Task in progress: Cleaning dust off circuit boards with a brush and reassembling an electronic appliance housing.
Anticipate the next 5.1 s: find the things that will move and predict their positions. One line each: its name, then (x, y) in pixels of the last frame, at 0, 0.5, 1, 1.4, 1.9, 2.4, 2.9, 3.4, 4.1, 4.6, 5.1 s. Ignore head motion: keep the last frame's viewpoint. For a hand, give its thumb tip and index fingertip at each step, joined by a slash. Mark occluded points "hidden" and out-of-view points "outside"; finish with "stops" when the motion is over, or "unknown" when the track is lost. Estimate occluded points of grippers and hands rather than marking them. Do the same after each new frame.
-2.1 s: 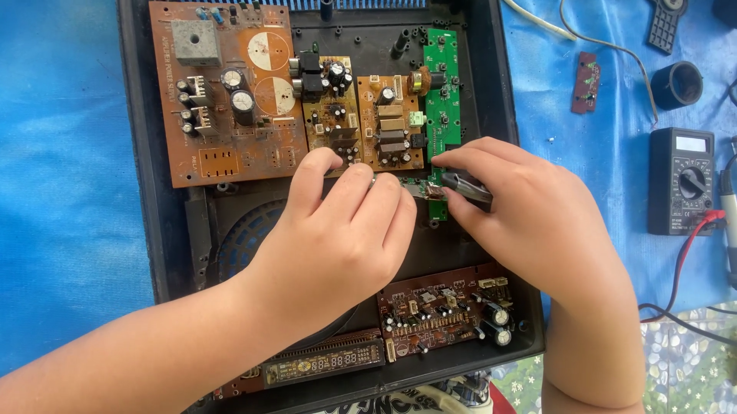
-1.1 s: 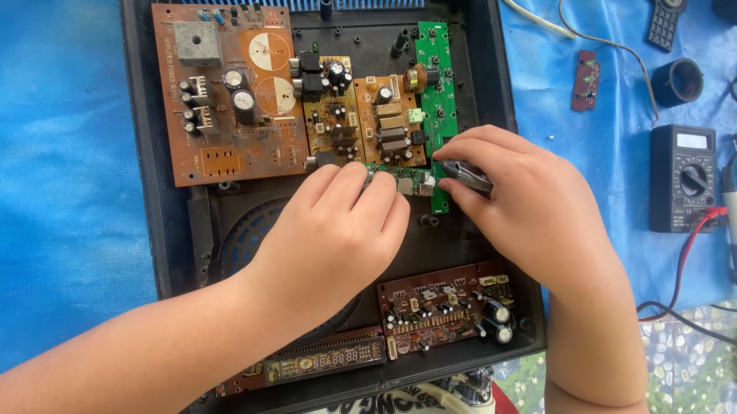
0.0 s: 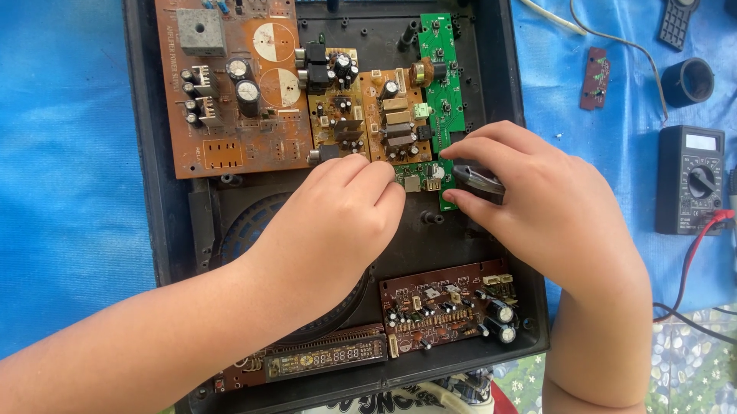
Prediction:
paintbrush with dark handle: (478, 181) (479, 183) (475, 186) (669, 68) (617, 62) (538, 93) (628, 176) (477, 242) (475, 224) (515, 189) (509, 193)
small brown circuit board with green back: (594, 78) (594, 78) (594, 78) (594, 78) (583, 72) (430, 113) (386, 142) (348, 130) (345, 134) (340, 122) (350, 123)
left hand: (353, 207)/(377, 216) (364, 157)/(399, 166) (350, 156)/(362, 186) (366, 161)/(382, 185) (363, 176)/(405, 203) (375, 184)/(366, 110) (392, 174)/(398, 114) (324, 106)/(388, 84) (314, 110)/(387, 86) (343, 154)/(358, 62) (369, 150)/(387, 75)
right hand: (456, 194)/(451, 157) (450, 192)/(444, 167) (451, 192)/(443, 180) (617, 44)/(613, 66) (574, 82)/(620, 60) (426, 136)/(435, 110) outside/(612, 123) (523, 322)/(446, 241) (543, 281)/(461, 228) (588, 250)/(528, 190) (573, 270)/(529, 177)

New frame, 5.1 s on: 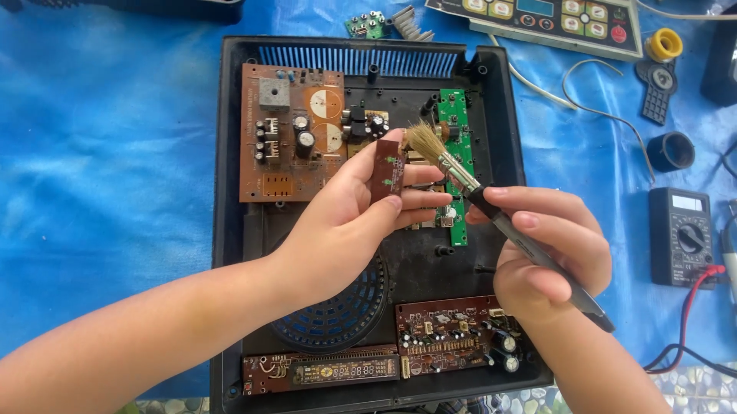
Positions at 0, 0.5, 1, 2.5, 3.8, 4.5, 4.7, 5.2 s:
paintbrush with dark handle: (510, 230) (495, 239) (489, 262) (479, 264) (509, 253) (497, 274) (489, 267) (496, 252)
small brown circuit board with green back: (388, 171) (396, 187) (385, 184) (379, 184) (382, 215) (388, 203) (383, 206) (378, 210)
left hand: (402, 192)/(418, 138) (396, 196)/(428, 157) (353, 161)/(424, 154) (368, 155)/(420, 151) (370, 168)/(445, 196) (384, 167)/(424, 199) (379, 164)/(417, 203) (369, 159)/(421, 181)
right hand: (559, 289)/(526, 219) (545, 296)/(484, 244) (547, 325)/(478, 270) (529, 319)/(466, 276) (603, 299)/(511, 266) (560, 302)/(482, 280) (533, 291)/(472, 269) (569, 292)/(496, 270)

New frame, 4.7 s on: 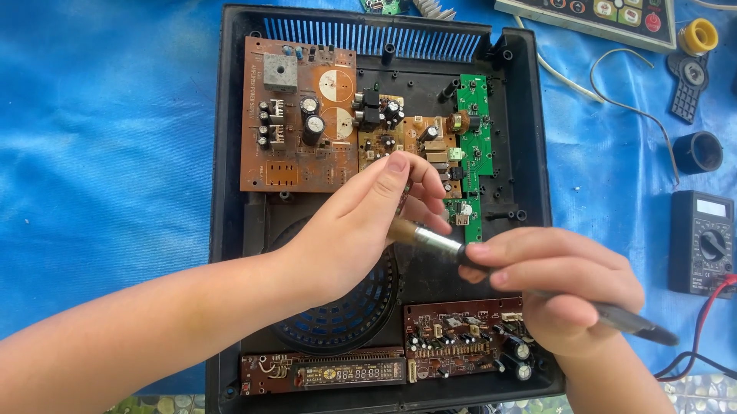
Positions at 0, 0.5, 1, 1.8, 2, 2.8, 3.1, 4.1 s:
paintbrush with dark handle: (518, 276) (526, 259) (521, 287) (529, 262) (528, 263) (517, 281) stops
left hand: (401, 156)/(438, 200) (394, 152)/(447, 178) (383, 138)/(430, 180) (393, 150)/(441, 192) (400, 157)/(449, 190) (404, 152)/(449, 197) (408, 158)/(455, 192) (404, 154)/(446, 194)
right hand: (574, 309)/(495, 275) (615, 312)/(521, 277) (605, 331)/(504, 284) (635, 311)/(531, 270) (641, 313)/(528, 270) (634, 321)/(515, 286) (653, 303)/(519, 280) (638, 334)/(512, 293)

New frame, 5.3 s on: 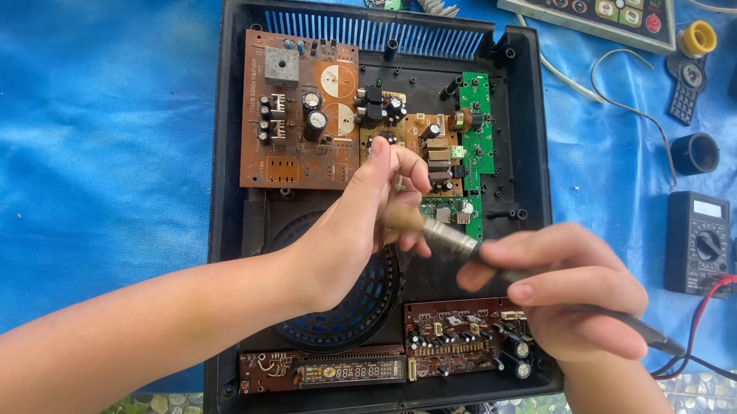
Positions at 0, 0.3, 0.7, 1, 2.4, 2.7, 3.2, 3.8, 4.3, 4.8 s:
paintbrush with dark handle: (518, 276) (560, 247) (537, 255) (515, 283) (509, 301) (508, 302) (503, 274) (490, 282) (489, 275) (499, 259)
small brown circuit board with green back: (386, 205) (401, 202) (398, 206) (408, 192) (401, 189) (403, 191) (395, 197) stops
left hand: (377, 146)/(423, 194) (400, 155)/(426, 178) (401, 155)/(461, 161) (402, 152)/(459, 155) (395, 151)/(447, 148) (403, 156)/(449, 149) (392, 142)/(450, 157) stops
right hand: (635, 339)/(516, 293) (684, 314)/(563, 263) (637, 330)/(535, 277) (611, 354)/(508, 291) (566, 370)/(488, 300) (556, 374)/(480, 305) (552, 352)/(481, 290) (530, 362)/(460, 299) (531, 347)/(463, 293) (547, 327)/(484, 273)

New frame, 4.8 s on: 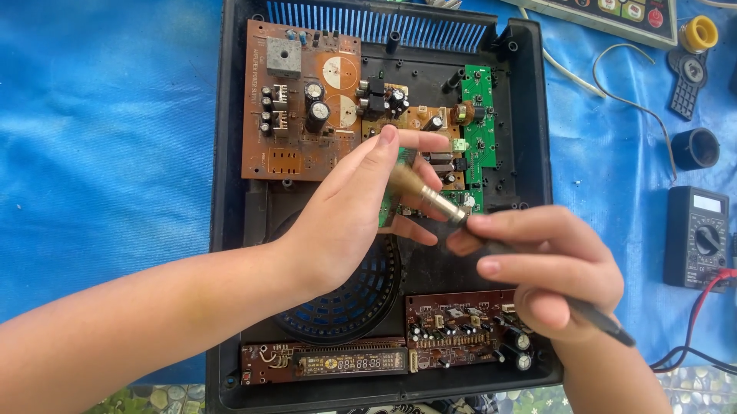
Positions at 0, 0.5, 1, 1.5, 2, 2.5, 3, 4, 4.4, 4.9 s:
paintbrush with dark handle: (501, 250) (500, 284) (505, 285) (515, 252) (513, 261) (492, 294) (496, 261) (537, 285) (537, 279) (516, 257)
small brown circuit board with green back: (394, 190) (394, 183) (396, 185) (396, 206) (397, 204) (402, 189) (391, 201) (389, 185) (401, 207) (400, 196)
left hand: (395, 133)/(449, 148) (389, 128)/(441, 143) (396, 132)/(449, 149) (400, 137)/(463, 167) (404, 136)/(465, 150) (405, 146)/(450, 140) (403, 140)/(456, 147) (389, 152)/(437, 114) (429, 160)/(446, 142) (391, 124)/(442, 152)
right hand: (549, 316)/(485, 264) (566, 353)/(475, 290) (583, 351)/(486, 290) (594, 322)/(506, 260) (572, 353)/(498, 272) (549, 379)/(465, 305) (534, 346)/(470, 287) (658, 349)/(531, 285) (648, 366)/(541, 292) (574, 343)/(503, 275)

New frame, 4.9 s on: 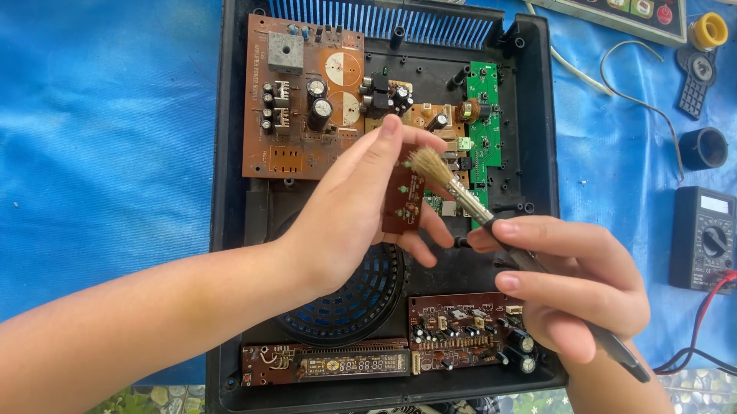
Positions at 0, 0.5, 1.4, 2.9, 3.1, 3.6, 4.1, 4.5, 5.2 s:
paintbrush with dark handle: (522, 259) (511, 277) (502, 297) (521, 250) (528, 263) (511, 279) (514, 289) (528, 280) (556, 277)
small brown circuit board with green back: (403, 195) (412, 179) (410, 189) (407, 188) (402, 192) (409, 178) (410, 186) (417, 178) (408, 201)
left hand: (395, 122)/(447, 150) (394, 135)/(464, 154) (356, 109)/(466, 143) (377, 118)/(466, 144) (400, 136)/(463, 154) (407, 137)/(462, 165) (406, 133)/(470, 152) (402, 138)/(477, 146) (415, 139)/(453, 170)
right hand: (582, 349)/(508, 277) (585, 370)/(492, 294) (595, 373)/(485, 318) (599, 346)/(514, 278) (615, 358)/(523, 294) (593, 368)/(498, 296) (601, 357)/(497, 295) (634, 361)/(525, 288) (696, 362)/(563, 295)

